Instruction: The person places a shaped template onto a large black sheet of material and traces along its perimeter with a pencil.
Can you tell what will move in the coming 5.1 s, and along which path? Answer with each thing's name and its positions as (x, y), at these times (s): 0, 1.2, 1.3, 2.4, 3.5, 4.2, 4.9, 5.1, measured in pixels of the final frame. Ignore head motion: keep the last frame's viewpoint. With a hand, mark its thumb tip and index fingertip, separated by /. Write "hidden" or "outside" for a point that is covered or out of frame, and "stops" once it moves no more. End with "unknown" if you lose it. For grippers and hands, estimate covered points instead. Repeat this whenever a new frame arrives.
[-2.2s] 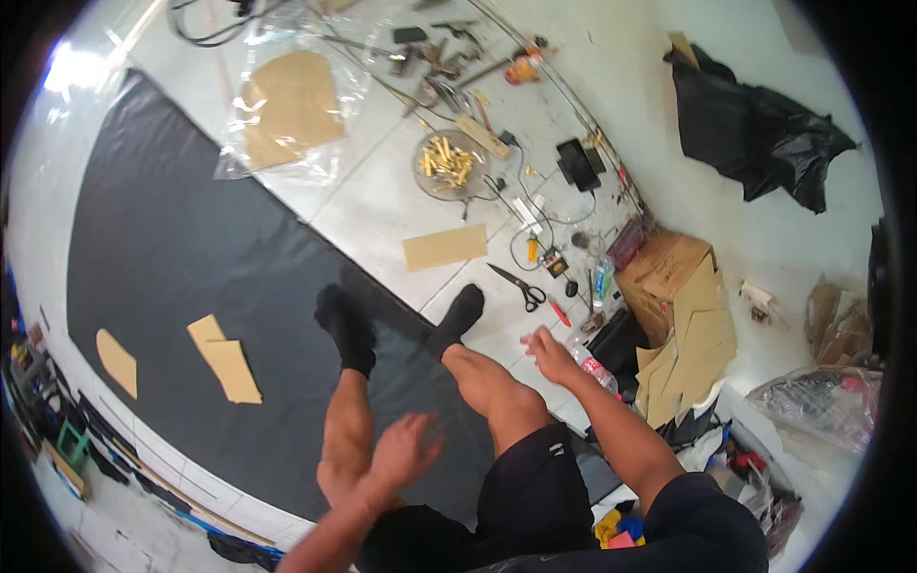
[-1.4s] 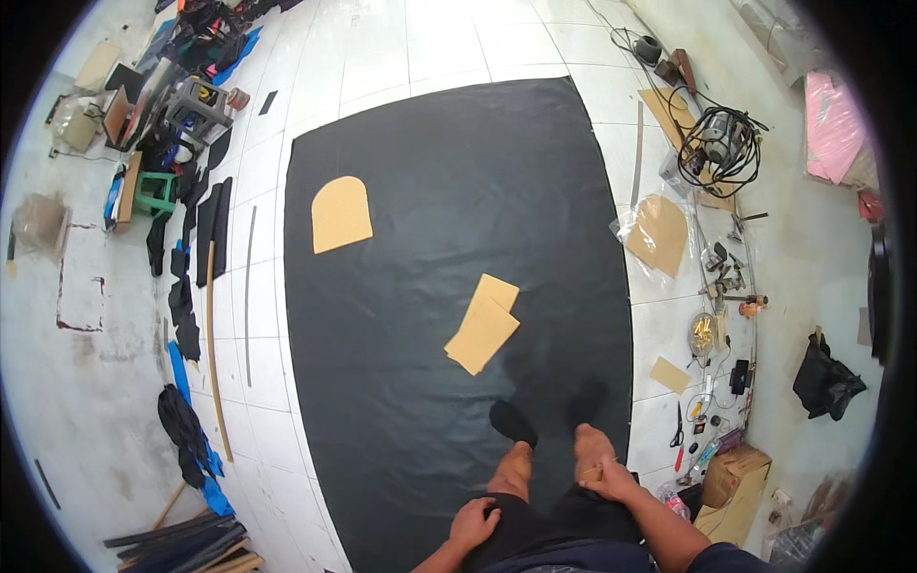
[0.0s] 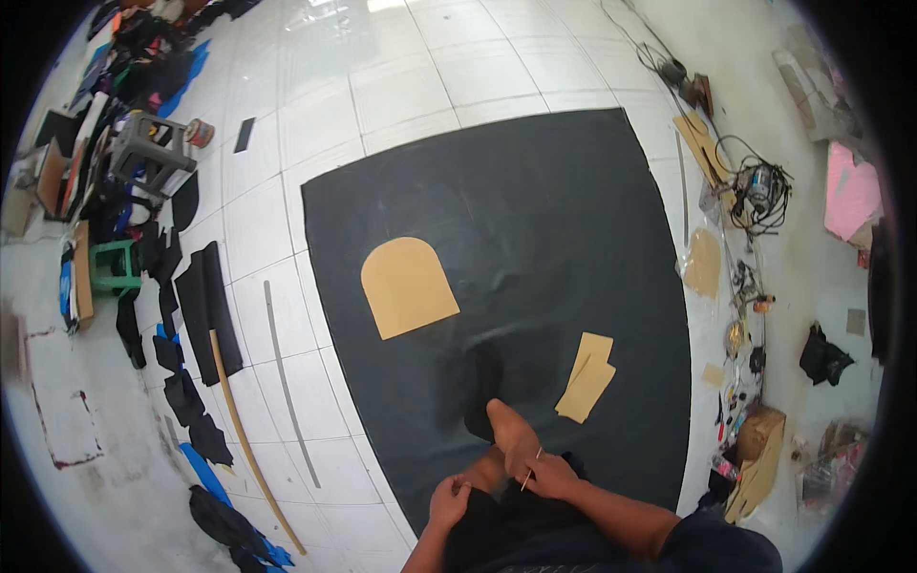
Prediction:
arch-shaped tan cardboard template: (408, 288) (408, 286) (408, 284) (442, 276) stops
thin yellow pencil: (530, 470) (474, 314) (472, 315) (483, 316) (497, 308) (512, 301) stops
left hand: (468, 486)/(458, 480) (432, 344)/(417, 326) (436, 343)/(420, 324) (464, 341)/(449, 315) stops
right hand: (518, 482)/(528, 476) (468, 318)/(468, 309) (467, 319)/(466, 309) (477, 318)/(475, 304) (485, 306)/(488, 293) (502, 300)/(507, 288) stops

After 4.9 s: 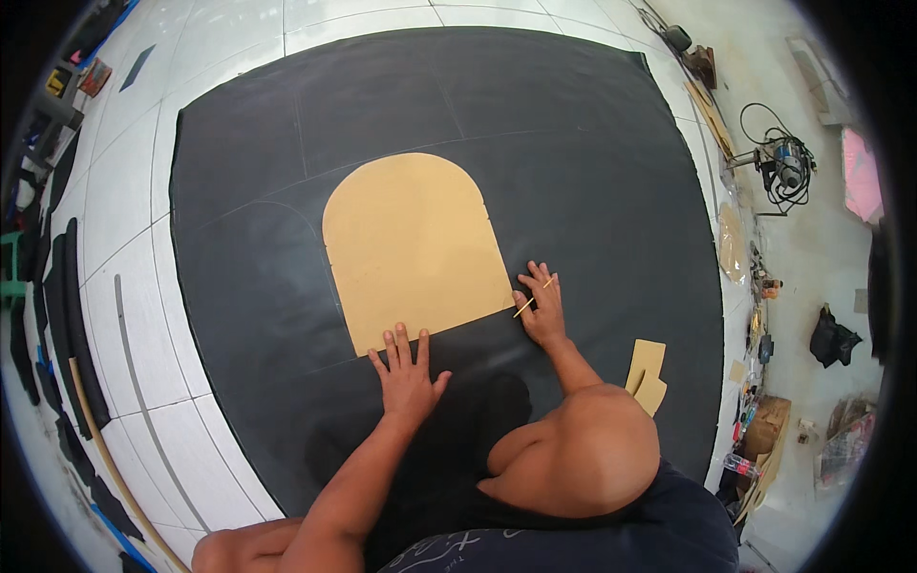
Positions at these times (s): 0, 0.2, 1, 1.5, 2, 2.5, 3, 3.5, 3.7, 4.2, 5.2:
thin yellow pencil: (534, 297) (536, 296) (537, 297) (471, 298) (386, 299) (371, 346) (372, 348) (346, 275) (341, 259) (336, 224) (407, 156)
right hand: (516, 293)/(521, 276) (517, 294)/(522, 277) (517, 293)/(526, 275) (542, 266)/(540, 257) (382, 302)/(376, 297) (367, 350)/(361, 349) (369, 354)/(364, 352) (346, 282)/(346, 279) (341, 264)/(341, 260) (333, 227)/(335, 225) (402, 159)/(402, 158)

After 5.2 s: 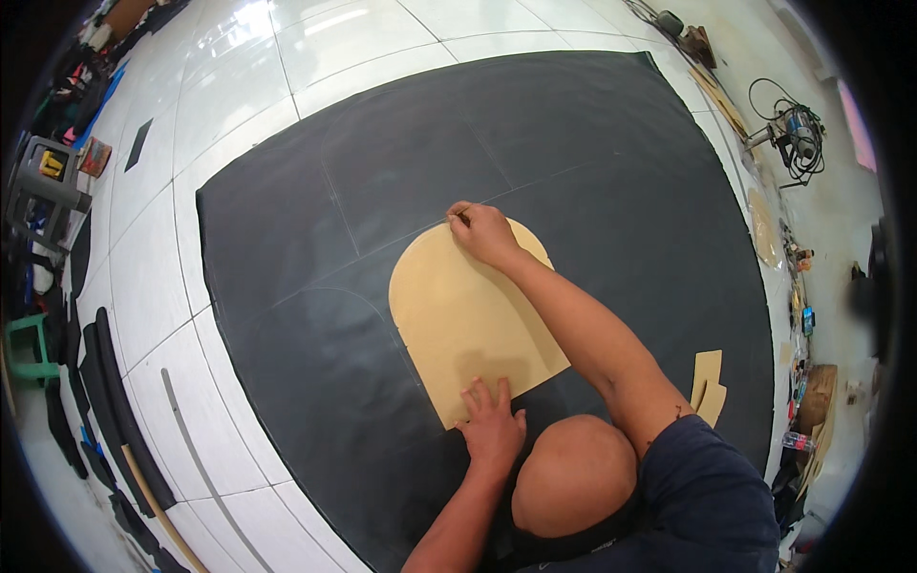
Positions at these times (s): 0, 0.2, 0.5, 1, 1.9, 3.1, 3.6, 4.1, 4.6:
thin yellow pencil: (456, 215) (477, 211) (503, 213) (540, 242) (561, 264) (558, 283) (562, 278) (571, 319) (592, 351)
right hand: (453, 219)/(450, 217) (473, 213)/(471, 211) (497, 213)/(495, 211) (537, 241)/(534, 238) (560, 264)/(554, 258) (558, 286)/(551, 282) (562, 281)/(556, 275) (571, 320)/(567, 314) (588, 353)/(586, 346)

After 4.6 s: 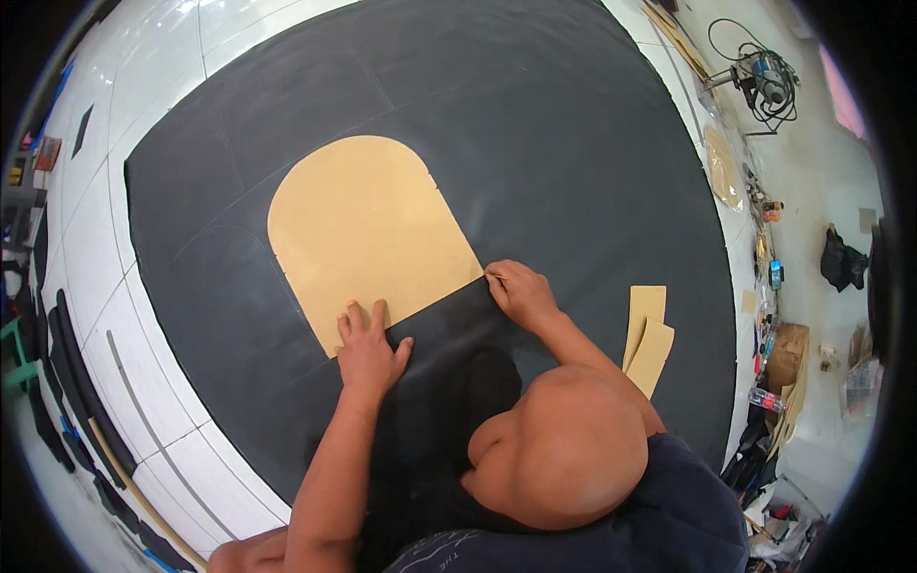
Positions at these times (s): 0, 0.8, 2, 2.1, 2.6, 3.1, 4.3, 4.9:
arch-shaped tan cardboard template: (370, 241) (370, 241) (370, 241) (370, 241) (370, 241) (370, 241) (370, 241) (372, 221)
thin yellow pencil: (494, 276) (345, 352) (459, 286) (467, 283) (496, 281) (468, 288) (500, 271) (453, 225)
left hand: (407, 342)/(377, 302) (353, 285)/(360, 295) (364, 292)/(355, 296) (375, 297)/(357, 292) (398, 319)/(361, 274) (400, 295)/(422, 254) (432, 296)/(463, 273) (547, 390)/(577, 390)
right hand: (489, 279)/(488, 271) (344, 358)/(340, 352) (455, 290)/(454, 285) (463, 287)/(462, 282) (491, 280)/(490, 278) (463, 292)/(462, 286) (499, 269)/(496, 265) (443, 259)/(447, 232)

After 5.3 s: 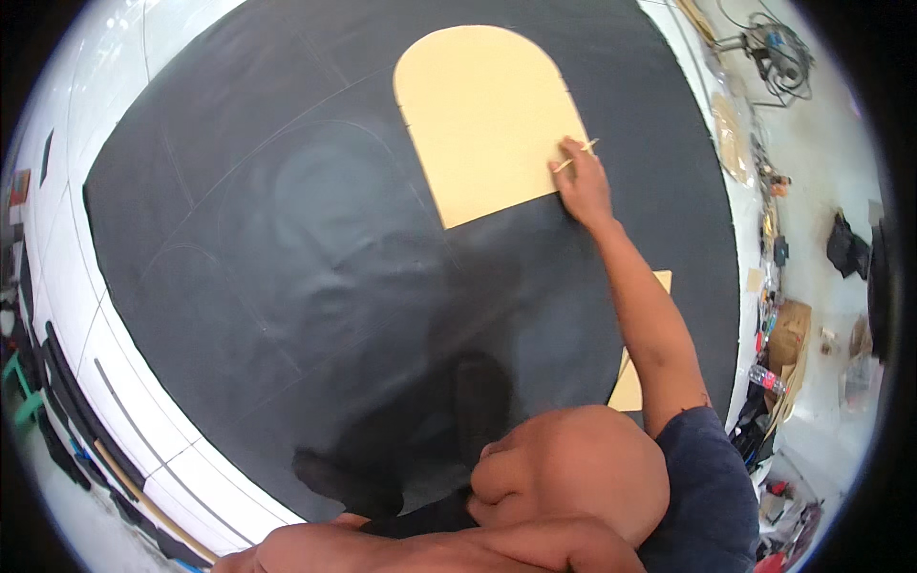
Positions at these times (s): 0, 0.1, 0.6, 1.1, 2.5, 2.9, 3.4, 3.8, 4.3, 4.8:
arch-shaped tan cardboard template: (490, 123) (487, 111) (494, 122) (489, 115) (482, 146) stops
thin yellow pencil: (576, 155) (575, 148) (576, 167) (570, 144) (563, 140) (561, 142) (592, 142) stops
left hand: (376, 559)/outside (406, 356)/(453, 377) (434, 366)/(410, 316) (438, 354)/(406, 300) (436, 257)/(409, 222) (437, 253)/(412, 213) (436, 252)/(413, 207) (439, 258)/(414, 214) stops
right hand: (549, 164)/(558, 143) (557, 163)/(565, 144) (554, 174)/(561, 156) (559, 153)/(564, 136) (551, 156)/(545, 133) (548, 159)/(542, 135) (577, 154)/(576, 133) stops

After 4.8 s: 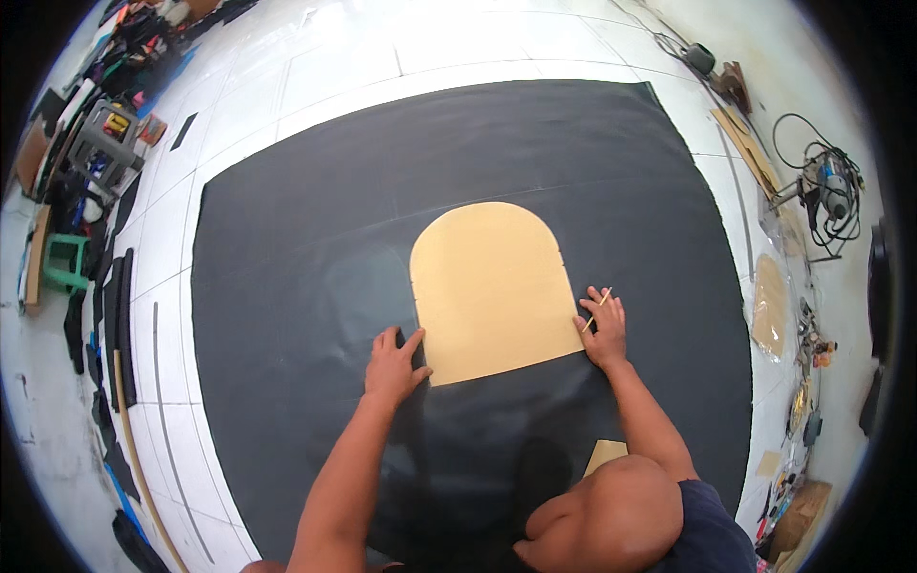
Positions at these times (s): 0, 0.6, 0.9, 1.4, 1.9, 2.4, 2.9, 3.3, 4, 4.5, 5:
left hand: (428, 372)/(420, 331) (433, 372)/(427, 331) (394, 373)/(382, 350) outside outside outside (328, 564)/(326, 566) (330, 562)/(325, 562) (328, 562)/(320, 560) outside (489, 413)/(478, 372)

